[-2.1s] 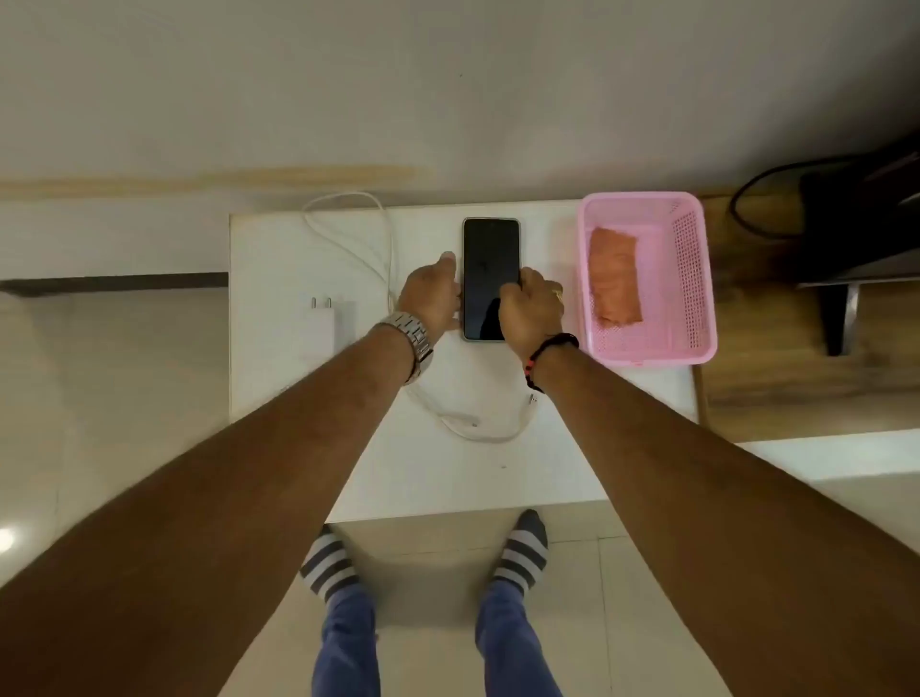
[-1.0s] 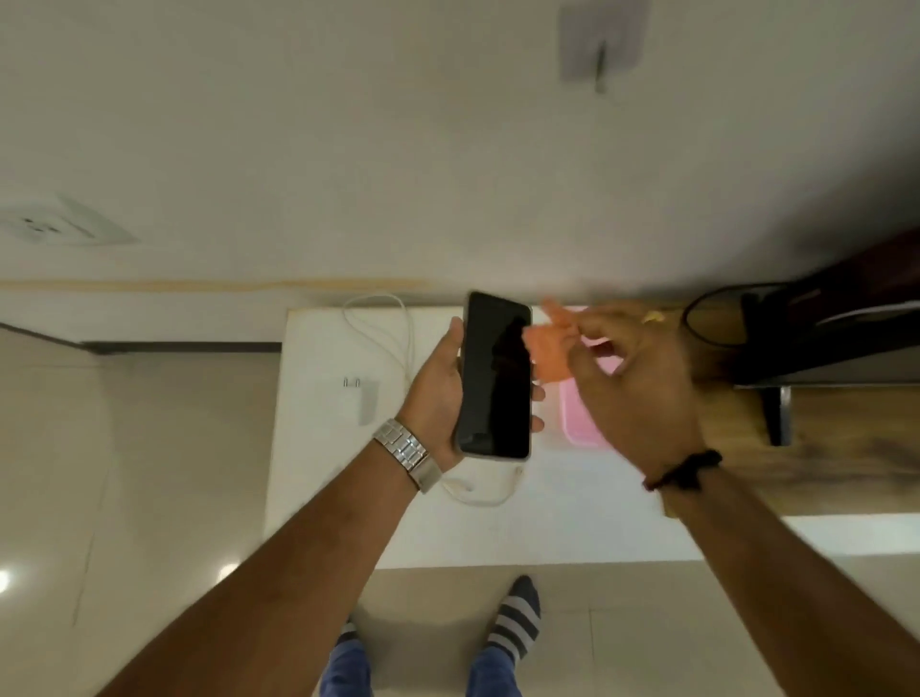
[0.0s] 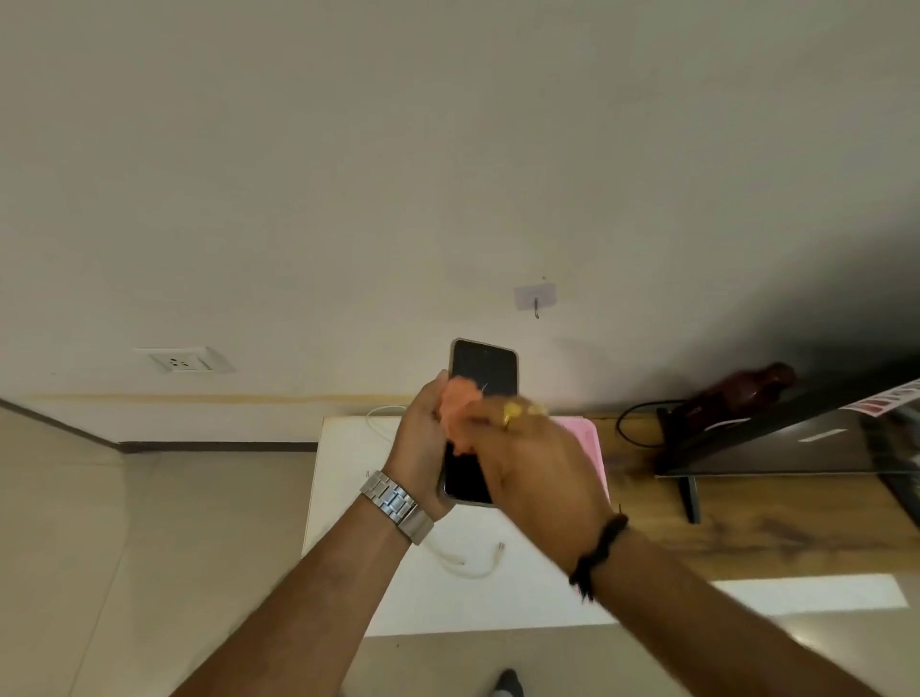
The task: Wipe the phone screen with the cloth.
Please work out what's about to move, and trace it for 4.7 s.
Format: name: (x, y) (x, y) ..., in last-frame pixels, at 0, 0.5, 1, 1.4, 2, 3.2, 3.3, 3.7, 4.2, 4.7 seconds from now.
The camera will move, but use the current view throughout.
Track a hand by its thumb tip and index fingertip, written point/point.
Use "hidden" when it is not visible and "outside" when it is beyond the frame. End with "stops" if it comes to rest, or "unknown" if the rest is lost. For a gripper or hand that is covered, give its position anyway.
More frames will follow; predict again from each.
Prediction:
black smartphone: (482, 420) (481, 454) (479, 468) (473, 436) (478, 449) (492, 443) (473, 434) (487, 448) (504, 468) (492, 478)
orange cleaning cloth: (460, 411) (470, 416) (469, 412) (441, 460) (489, 394) (446, 510) (479, 506) (472, 510) (490, 405) (467, 434)
left hand: (455, 374)/(504, 391) (468, 399)/(496, 414) (469, 424)/(505, 437) (452, 412)/(497, 425) (453, 401)/(504, 417) (468, 399)/(528, 422) (447, 393)/(510, 411) (458, 403)/(518, 423) (487, 412)/(524, 421) (478, 411)/(511, 429)
right hand: (470, 461)/(455, 439) (491, 440)/(470, 428) (479, 435)/(465, 429) (455, 496)/(445, 488) (515, 424)/(497, 403) (479, 540)/(452, 512) (509, 538)/(484, 509) (508, 544)/(484, 516) (506, 411)/(489, 407) (486, 455)/(467, 455)

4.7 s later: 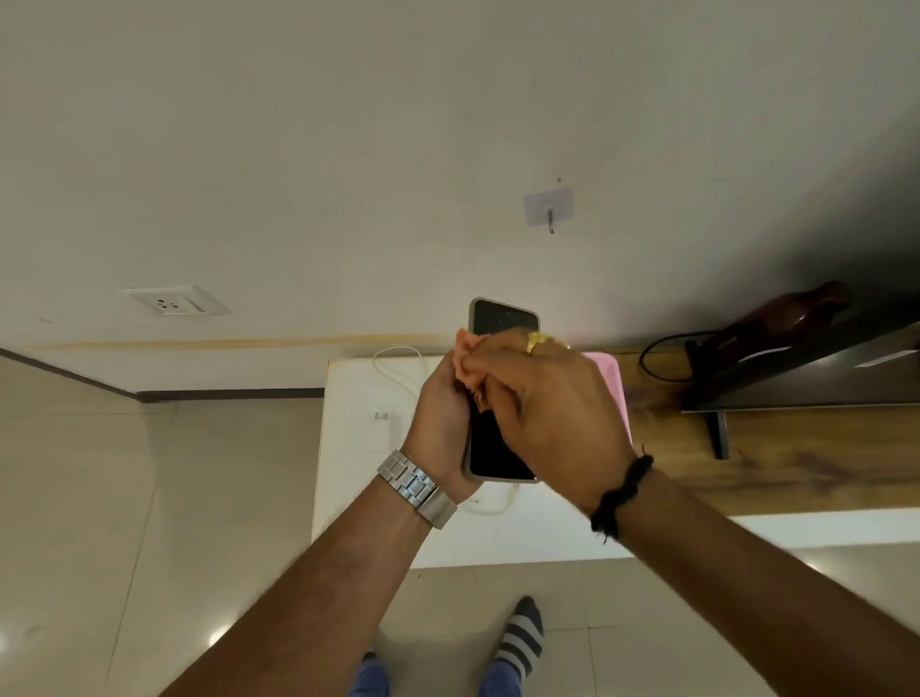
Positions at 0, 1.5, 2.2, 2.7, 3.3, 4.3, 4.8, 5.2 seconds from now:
black smartphone: (497, 410) (504, 395) (501, 380) (515, 375) (504, 375) (503, 405) (502, 387) (508, 383)
orange cleaning cloth: (467, 361) (521, 333) (464, 439) (475, 398) (494, 421) (548, 320) (494, 398) (511, 370)
left hand: (480, 335)/(519, 354) (472, 338)/(530, 351) (466, 331)/(534, 354) (490, 338)/(548, 360) (482, 338)/(546, 364) (498, 348)/(549, 370) (472, 343)/(534, 358) (475, 333)/(538, 350)
right hand: (489, 383)/(466, 383) (540, 351)/(520, 345) (510, 479)/(473, 449) (512, 425)/(482, 416) (518, 416)/(499, 406) (599, 273)/(565, 264) (504, 399)/(495, 320) (535, 425)/(500, 382)

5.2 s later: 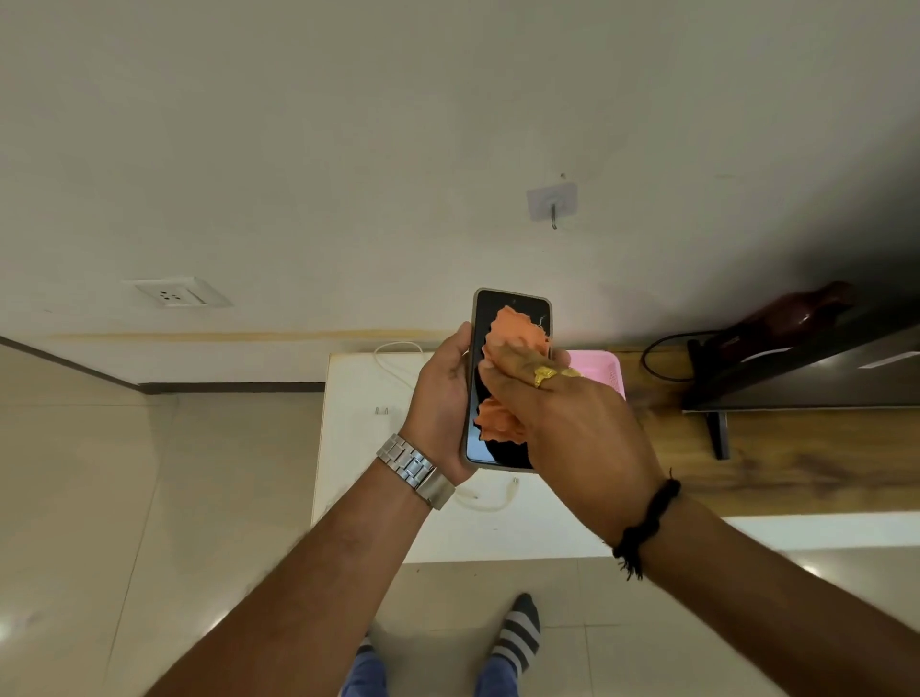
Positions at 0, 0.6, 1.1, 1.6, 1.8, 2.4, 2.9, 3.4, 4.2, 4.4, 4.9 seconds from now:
black smartphone: (507, 379) (515, 407) (509, 417) (495, 407) (502, 394) (498, 384) (513, 392) (503, 393) (503, 401) (512, 397) (506, 381)
orange cleaning cloth: (510, 366) (512, 349) (493, 355) (510, 387) (521, 367) (517, 437) (471, 476) (475, 430) (489, 391) (531, 331) (508, 436)
left hand: (475, 329)/(538, 347) (484, 346)/(532, 361) (477, 351)/(521, 371) (473, 345)/(533, 356) (473, 339)/(534, 349) (455, 332)/(536, 341) (473, 338)/(552, 355) (411, 327)/(533, 355) (433, 324)/(536, 354) (477, 335)/(546, 353) (467, 333)/(537, 349)
right hand: (533, 421)/(499, 378) (524, 363)/(502, 339) (509, 389)/(487, 375) (539, 426)/(506, 411) (548, 391)/(517, 382) (550, 503)/(524, 459) (498, 528)/(472, 497) (494, 491)/(478, 455) (517, 428)/(490, 416) (552, 357)/(527, 338) (524, 498)/(506, 463)

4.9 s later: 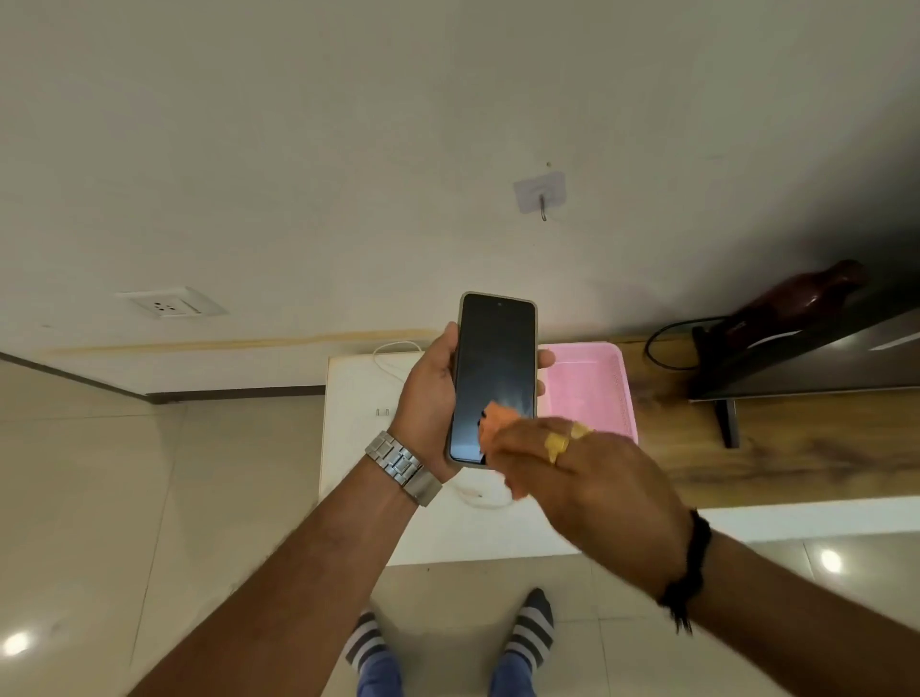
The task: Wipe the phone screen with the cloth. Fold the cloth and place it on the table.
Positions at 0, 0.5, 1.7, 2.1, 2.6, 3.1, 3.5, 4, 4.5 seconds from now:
black smartphone: (493, 379) (510, 417) (481, 406) (476, 409) stops
orange cleaning cloth: (499, 435) (498, 373) (504, 499) (512, 458) (512, 450) (504, 434) (518, 425) (521, 416) (520, 413)
left hand: (455, 331)/(529, 344) (482, 358)/(534, 373) (483, 396)/(480, 391) (481, 402)/(464, 413) (510, 426)/(512, 441) (497, 418)/(493, 412) (508, 395)/(511, 394) (520, 393)/(528, 395) (447, 387)/(455, 381)
right hand: (518, 499)/(497, 464) (500, 393)/(496, 379) (510, 481)/(499, 475) (522, 457)/(511, 448) (511, 449)/(503, 444) (515, 444)/(517, 439) (528, 453)/(530, 450) (519, 428)/(516, 425) (475, 424)/(471, 417)

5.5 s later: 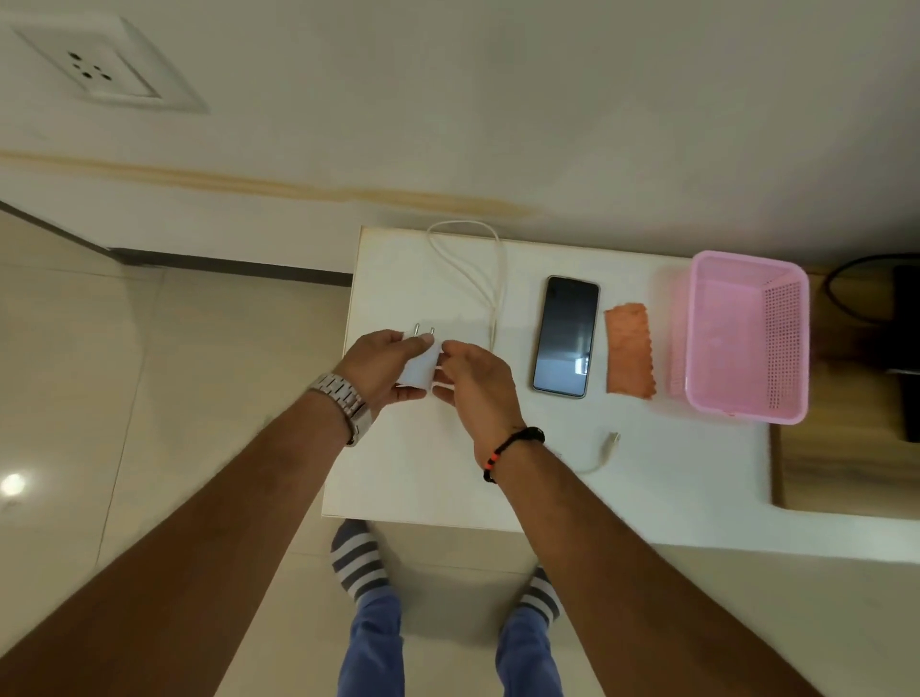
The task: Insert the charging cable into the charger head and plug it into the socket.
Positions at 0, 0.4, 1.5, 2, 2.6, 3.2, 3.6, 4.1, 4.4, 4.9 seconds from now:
white charger head: (418, 362) (474, 366) (528, 344) (456, 234) (401, 180) (355, 136) (304, 100) (252, 57) (181, 73) (130, 113)
white charging cable: (497, 287) (499, 291) (512, 277) (463, 370) (443, 355) (395, 337) (337, 312) (332, 315) (327, 316) (249, 288)
left hand: (429, 337)/(426, 348) (475, 349)/(478, 348) (523, 324)/(524, 323) (438, 202)/(457, 216) (390, 156)/(401, 160) (327, 91)/(404, 165) (288, 49)/(354, 132) (218, 167)/(335, 225) (196, 208)/(256, 190) (133, 137)/(152, 134)
right hand: (449, 363)/(428, 360) (582, 421)/(577, 411) (583, 422)/(594, 416) (509, 302)/(504, 278) (443, 251)/(443, 236) (370, 205)/(356, 217) (376, 176)/(342, 176) (292, 98)/(283, 131) (229, 103)/(218, 132) (159, 134)/(167, 144)

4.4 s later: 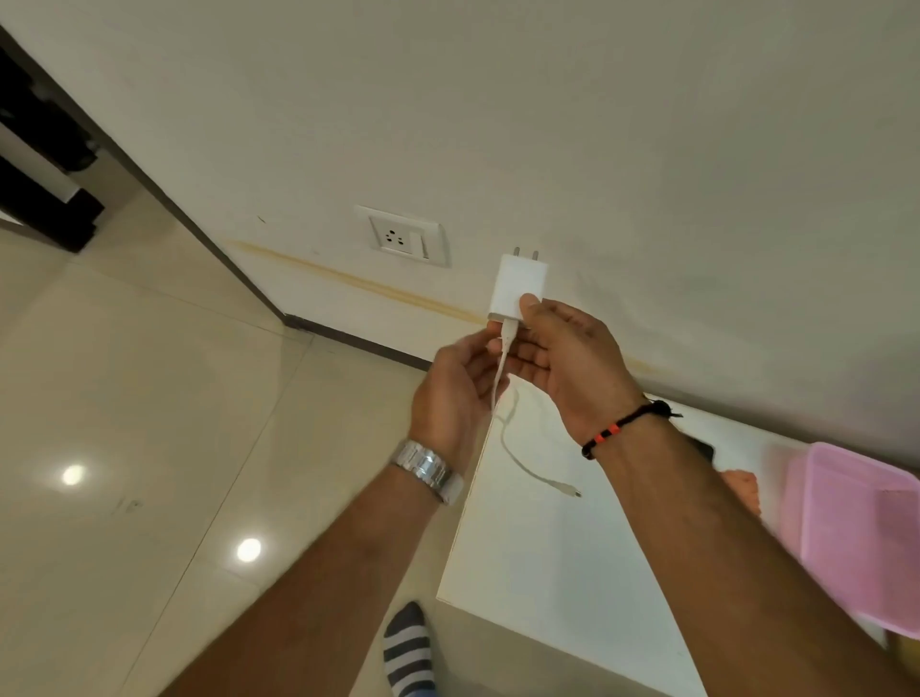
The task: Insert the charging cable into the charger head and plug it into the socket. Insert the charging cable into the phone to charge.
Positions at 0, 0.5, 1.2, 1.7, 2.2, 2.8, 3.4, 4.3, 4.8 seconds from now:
white charger head: (517, 289) (447, 284) (378, 268) (372, 264) (377, 254) stops
white charging cable: (503, 427) (428, 385) (380, 373) (362, 358) (362, 350) (380, 395) (491, 459) (541, 472) (477, 486)
left hand: (471, 349)/(501, 339) (429, 291)/(435, 287) (365, 271)/(371, 274) (360, 262)/(364, 268) (367, 246)/(367, 252) (371, 378)/(390, 394) (489, 460)/(510, 463) (535, 455)/(553, 471) (601, 485)/(593, 511)
right hand: (527, 301)/(508, 312) (452, 296)/(449, 298) (388, 278)/(387, 280) (379, 274)/(382, 276) (382, 262)/(385, 261) (400, 355)/(382, 361) (475, 386)/(460, 392) (569, 498)/(564, 508) (605, 454)/(578, 455)

